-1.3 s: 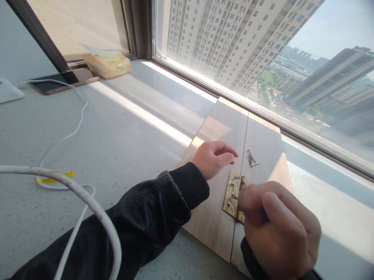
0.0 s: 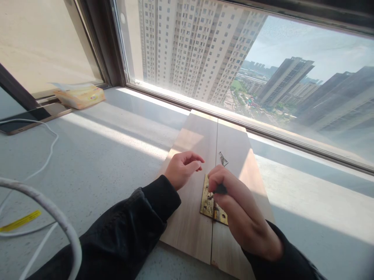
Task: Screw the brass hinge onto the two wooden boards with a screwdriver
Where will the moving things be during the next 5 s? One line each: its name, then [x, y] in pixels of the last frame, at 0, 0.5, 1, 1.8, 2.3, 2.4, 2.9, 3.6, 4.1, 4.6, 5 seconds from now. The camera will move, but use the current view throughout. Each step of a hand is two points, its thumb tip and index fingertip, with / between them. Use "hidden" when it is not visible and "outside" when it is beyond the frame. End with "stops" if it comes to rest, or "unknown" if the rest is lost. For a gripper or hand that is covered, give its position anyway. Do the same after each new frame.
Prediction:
small black-handled screwdriver: [219, 190] hidden hidden [221, 201] [218, 194] [217, 193] [224, 197] [222, 202] [213, 197] [220, 198] [211, 200]
small metal screw: [209, 198] [211, 199] [210, 201] [209, 203] hidden hidden hidden [231, 224] [223, 215] stops
left hand: [201, 163]/[205, 163] [201, 163]/[205, 165] [200, 165]/[204, 165] [200, 166]/[205, 166] [203, 176]/[209, 171] [205, 182]/[213, 171] [237, 209]/[239, 192] [238, 187]/[218, 199] [226, 189]/[199, 199] [227, 207]/[209, 197] [226, 206]/[193, 202]
right hand: [218, 195]/[214, 199] [236, 205]/[235, 219] [214, 200]/[233, 208] [226, 203]/[230, 203] [208, 187]/[214, 192] [210, 183]/[213, 183] [251, 186]/[238, 165] [281, 182]/[276, 179] [267, 181]/[267, 177] [264, 182]/[265, 179] [263, 182]/[264, 179]

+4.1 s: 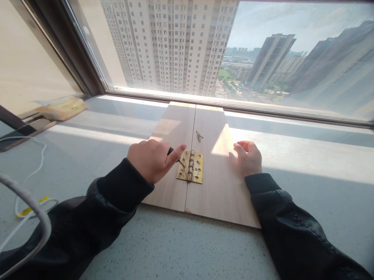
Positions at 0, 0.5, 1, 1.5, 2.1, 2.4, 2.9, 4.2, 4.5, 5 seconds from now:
small black-handled screwdriver: [175, 156] [181, 156] [175, 160] [180, 165] [177, 158] hidden hidden hidden hidden hidden
left hand: [183, 147]/[165, 161] [185, 160]/[174, 158] [185, 161]/[162, 166] [181, 168]/[173, 164] [186, 160]/[166, 163] [183, 167]/[178, 162] [189, 159]/[165, 165] [185, 159]/[164, 164] [183, 160]/[169, 162] [185, 158]/[174, 164]

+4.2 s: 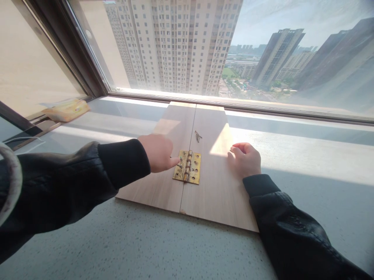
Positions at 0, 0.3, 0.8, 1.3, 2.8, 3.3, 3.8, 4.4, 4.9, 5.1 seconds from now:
small metal screw: hidden hidden hidden hidden hidden hidden hidden [189, 150] [176, 168] [176, 169]
left hand: [180, 159]/[159, 164] [178, 160]/[164, 162] [180, 159]/[169, 164] [183, 155]/[168, 162] [157, 153]/[157, 160] [155, 158]/[155, 156] stops

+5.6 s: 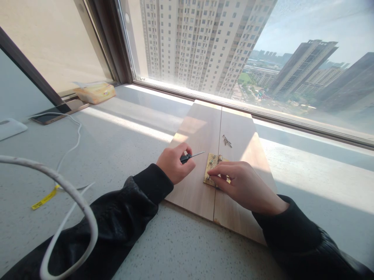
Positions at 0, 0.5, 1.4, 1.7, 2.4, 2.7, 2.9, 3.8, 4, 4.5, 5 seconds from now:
small black-handled screwdriver: [188, 157] [188, 158] [189, 157] [190, 157] [190, 157] [190, 158] [192, 158] [237, 156] [225, 158] [221, 161] [224, 161]
left hand: [191, 160]/[191, 158] [191, 161]/[190, 159] [192, 160]/[192, 158] [193, 160]/[193, 158] [193, 160]/[192, 158] [194, 161]/[194, 158] [195, 161]/[197, 157] [198, 160]/[202, 152] [200, 160]/[204, 155] [204, 164]/[207, 159] [207, 168]/[210, 162]
right hand: [212, 178]/[209, 180] [212, 175]/[206, 175] [214, 177]/[208, 178] [212, 177]/[216, 180] [212, 180]/[211, 178] [215, 177]/[215, 181] [212, 177]/[217, 181] [252, 145]/[242, 139] [239, 151]/[232, 144] [233, 154]/[227, 149] [236, 155]/[229, 149]

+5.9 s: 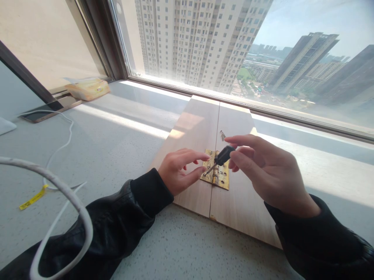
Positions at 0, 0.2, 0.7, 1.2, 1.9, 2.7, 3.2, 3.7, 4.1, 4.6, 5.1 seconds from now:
small black-handled screwdriver: [220, 159] [221, 160] [222, 163] [221, 156] [223, 161] [222, 163] [221, 163] [226, 157] [225, 161] [224, 166] [224, 161]
left hand: [205, 169]/[210, 160] [204, 167]/[209, 159] [209, 171]/[210, 157] [227, 166]/[214, 160] [232, 168]/[225, 162] [232, 173]/[232, 169] [233, 162]/[222, 160] [232, 168]/[230, 163] [237, 166]/[221, 165] [236, 179]/[222, 165] [227, 173]/[228, 165]
right hand: [232, 154]/[225, 144] [231, 157]/[225, 149] [222, 159]/[219, 153] [221, 153]/[217, 146] [227, 154]/[221, 142] [225, 156]/[220, 154] [221, 155]/[230, 161] [228, 160]/[229, 159] [226, 158]/[236, 159] [223, 162]/[237, 167] [232, 160]/[229, 158]

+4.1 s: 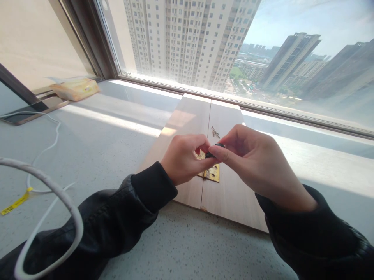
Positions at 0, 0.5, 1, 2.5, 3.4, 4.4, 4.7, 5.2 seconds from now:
left hand: [223, 157]/[209, 157] [223, 170]/[210, 157] [214, 164]/[216, 157] [220, 173]/[214, 153] [221, 167]/[208, 153] [218, 163]/[212, 160] [219, 173]/[214, 160] [212, 164]/[213, 160]
right hand: [212, 149]/[222, 150] [209, 153]/[223, 158] [217, 151]/[215, 150] [211, 155]/[220, 155] [207, 153]/[224, 156] [209, 156]/[213, 147] [211, 157]/[219, 159] [209, 156]/[207, 152]

